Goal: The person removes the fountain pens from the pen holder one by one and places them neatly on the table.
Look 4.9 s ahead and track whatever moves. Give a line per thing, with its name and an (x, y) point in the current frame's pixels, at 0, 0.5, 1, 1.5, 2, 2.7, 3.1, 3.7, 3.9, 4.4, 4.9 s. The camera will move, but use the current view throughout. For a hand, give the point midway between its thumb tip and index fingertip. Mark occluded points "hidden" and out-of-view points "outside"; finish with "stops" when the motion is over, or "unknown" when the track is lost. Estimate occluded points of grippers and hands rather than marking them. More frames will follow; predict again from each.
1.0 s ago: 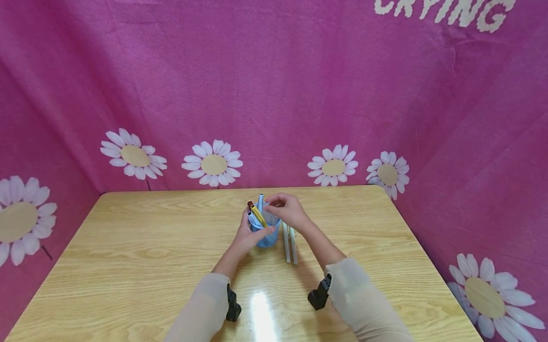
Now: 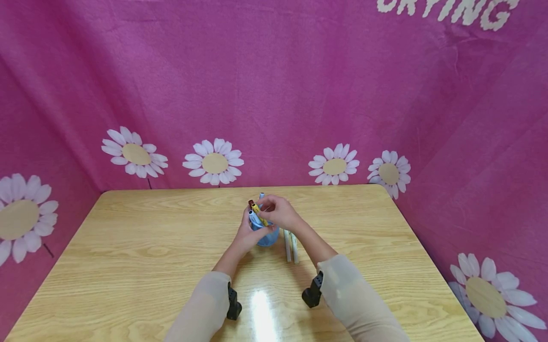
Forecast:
yellow fountain pen: (260, 216) (260, 215) (260, 214) (260, 213) (263, 214) (271, 207) (274, 202) (282, 196) (284, 196) (288, 198) (293, 202)
right hand: (261, 208) (261, 208) (261, 208) (261, 208) (264, 205) (273, 192) (277, 184) (286, 177) (287, 176) (292, 177) (296, 182)

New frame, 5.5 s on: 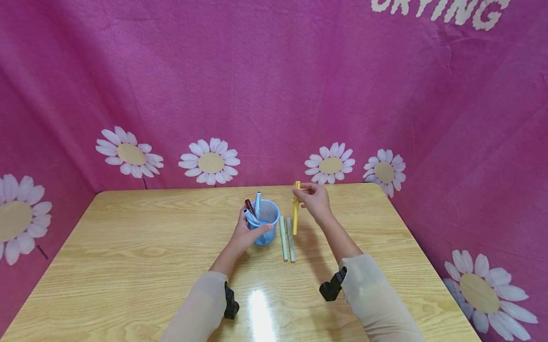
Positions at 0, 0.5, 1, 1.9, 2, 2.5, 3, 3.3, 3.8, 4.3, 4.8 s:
yellow fountain pen: (296, 208) (301, 211) (303, 215) (304, 225) (304, 225) (304, 230) (304, 232) (302, 233) (299, 235) stops
right hand: (298, 188) (302, 190) (303, 193) (305, 203) (305, 204) (304, 208) (303, 211) (302, 212) (300, 215) stops

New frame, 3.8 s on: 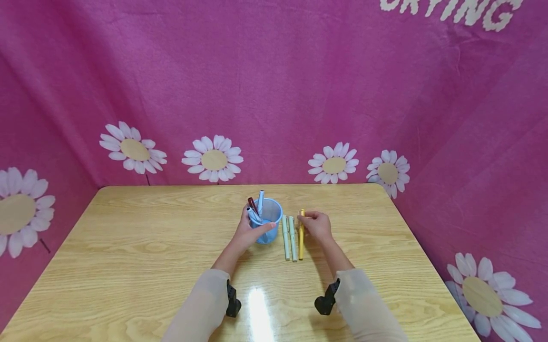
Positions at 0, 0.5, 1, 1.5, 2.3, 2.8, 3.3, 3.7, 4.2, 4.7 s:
right hand: (302, 214) (301, 215) (301, 218) (300, 219) (300, 220) (300, 219) (303, 215) (299, 205) (288, 194) (279, 191)

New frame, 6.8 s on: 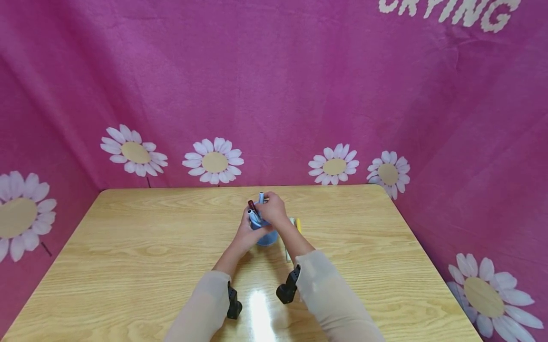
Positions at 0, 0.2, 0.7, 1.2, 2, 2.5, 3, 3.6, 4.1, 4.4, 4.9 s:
light blue fountain pen: (261, 200) (261, 201) (262, 199) (267, 202) (275, 194) (280, 191) (285, 191) (292, 191) (299, 194) (303, 195) (309, 199)
right hand: (263, 200) (263, 200) (263, 199) (272, 190) (283, 178) (289, 176) (294, 174) (301, 174) (307, 176) (310, 178) (315, 183)

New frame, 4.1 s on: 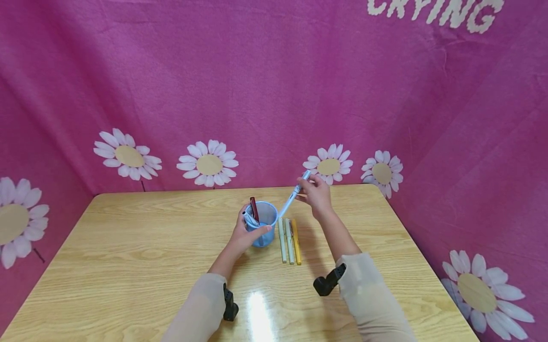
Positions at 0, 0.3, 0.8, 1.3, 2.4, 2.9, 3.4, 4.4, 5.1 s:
light blue fountain pen: (294, 195) (298, 196) (303, 200) (307, 207) (312, 220) (312, 227) (310, 234) (305, 238) (304, 240)
right hand: (301, 177) (304, 179) (309, 183) (311, 189) (313, 201) (313, 206) (309, 213) (305, 219) (302, 220)

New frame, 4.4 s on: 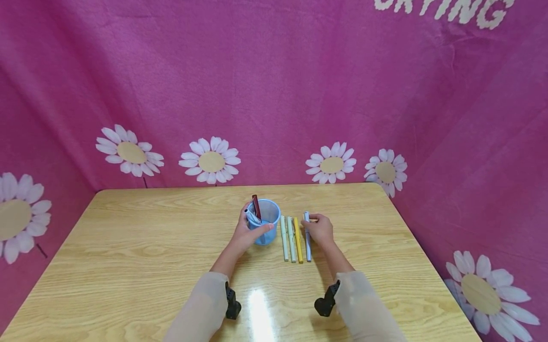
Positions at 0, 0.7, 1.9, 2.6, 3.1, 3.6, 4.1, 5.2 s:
right hand: (307, 217) (305, 219) (304, 220) (305, 212) (301, 205) (291, 201) (278, 205) (257, 213)

